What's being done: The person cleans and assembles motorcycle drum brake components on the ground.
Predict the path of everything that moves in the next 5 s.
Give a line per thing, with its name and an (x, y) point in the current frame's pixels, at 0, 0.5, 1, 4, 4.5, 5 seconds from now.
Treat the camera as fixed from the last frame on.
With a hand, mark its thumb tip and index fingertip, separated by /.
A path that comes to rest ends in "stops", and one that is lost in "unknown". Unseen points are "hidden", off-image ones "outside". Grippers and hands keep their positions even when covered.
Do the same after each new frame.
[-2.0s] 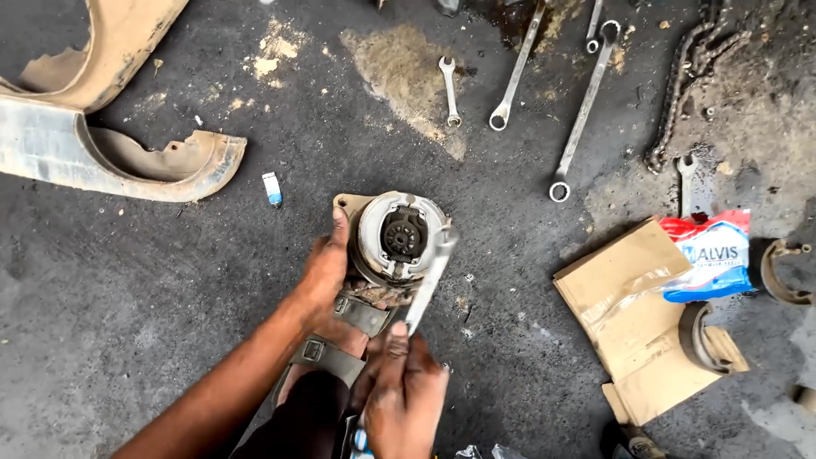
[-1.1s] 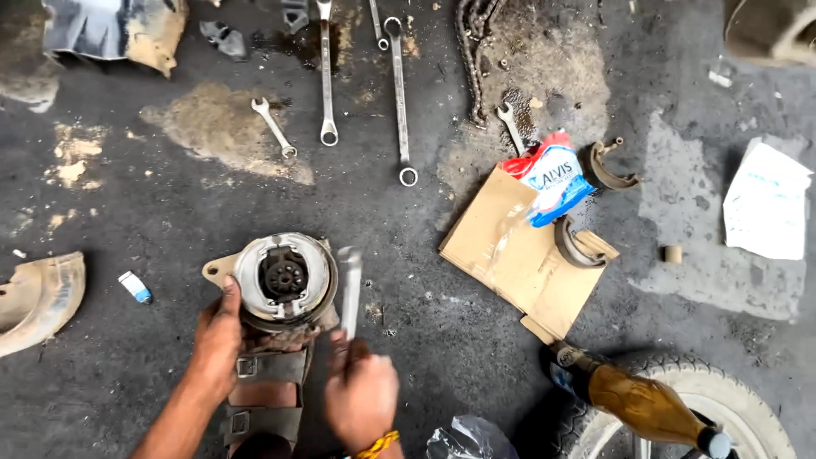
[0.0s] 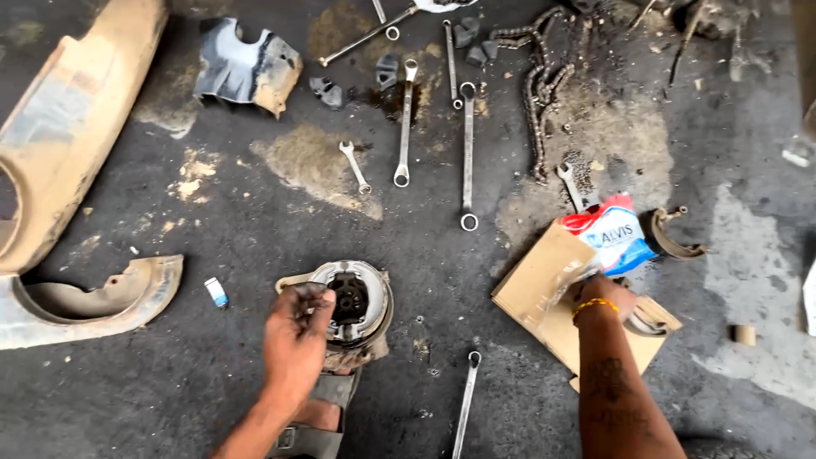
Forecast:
red, white and blue Alvis parts packet: (609, 236) (479, 277) (386, 376) hidden hidden (562, 399)
left hand: (322, 297)/(317, 296) (387, 325)/(365, 283) (380, 422)/(385, 412) unknown
right hand: (591, 274)/(599, 274) (527, 333)/(538, 338) (440, 404)/(453, 378) unknown

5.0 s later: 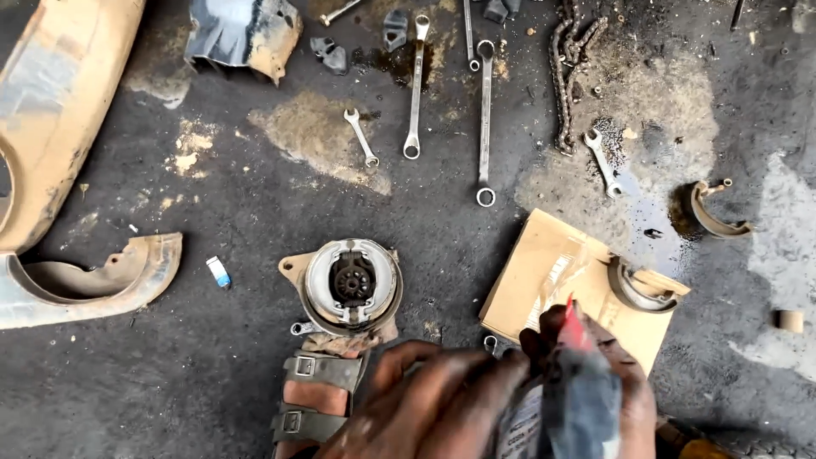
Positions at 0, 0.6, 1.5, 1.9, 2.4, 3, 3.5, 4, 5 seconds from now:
red, white and blue Alvis parts packet: (567, 389) (445, 368) (427, 395) (402, 376) (390, 378) (417, 409) (381, 334) (400, 422) (470, 391)
bunch of black rubber dampers: hidden hidden hidden (448, 384) (442, 392) hidden hidden (479, 353) (355, 293)
left hand: outside/(507, 422) (416, 426)/(413, 396) (419, 399)/(425, 355) (384, 373)/(382, 331) (358, 365)/(362, 322) (347, 432)/(352, 418) (301, 286)/(320, 304) (390, 372)/(383, 335) (384, 268)/(393, 280)
right hand: (602, 339)/(567, 307) (553, 361)/(579, 358) (444, 364)/(431, 324) (445, 351)/(441, 324) (456, 364)/(434, 331) (470, 372)/(432, 332) (463, 387)/(421, 321) (477, 348)/(477, 325) outside

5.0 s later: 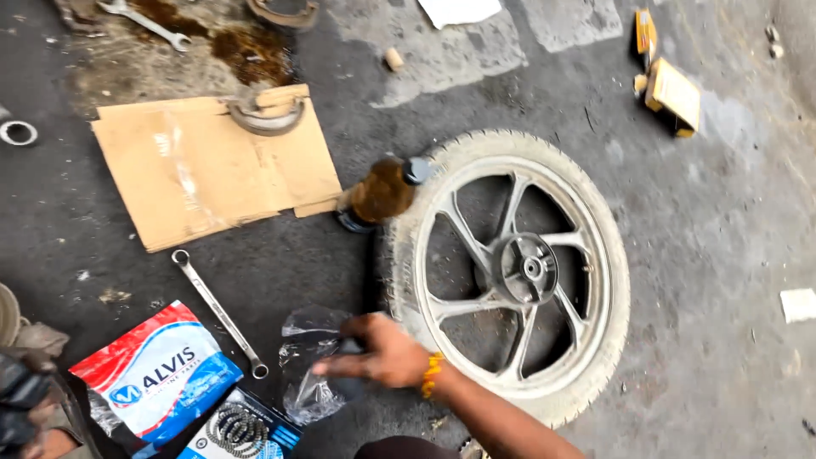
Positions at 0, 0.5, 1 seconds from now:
single black rubber damper: (349, 347) (460, 333) (513, 383)
motorcycle wheel with tyre: (506, 274) (517, 261) (526, 301)
right hand: (324, 369)/(354, 358) (445, 329)/(456, 321) (500, 383)/(509, 381)

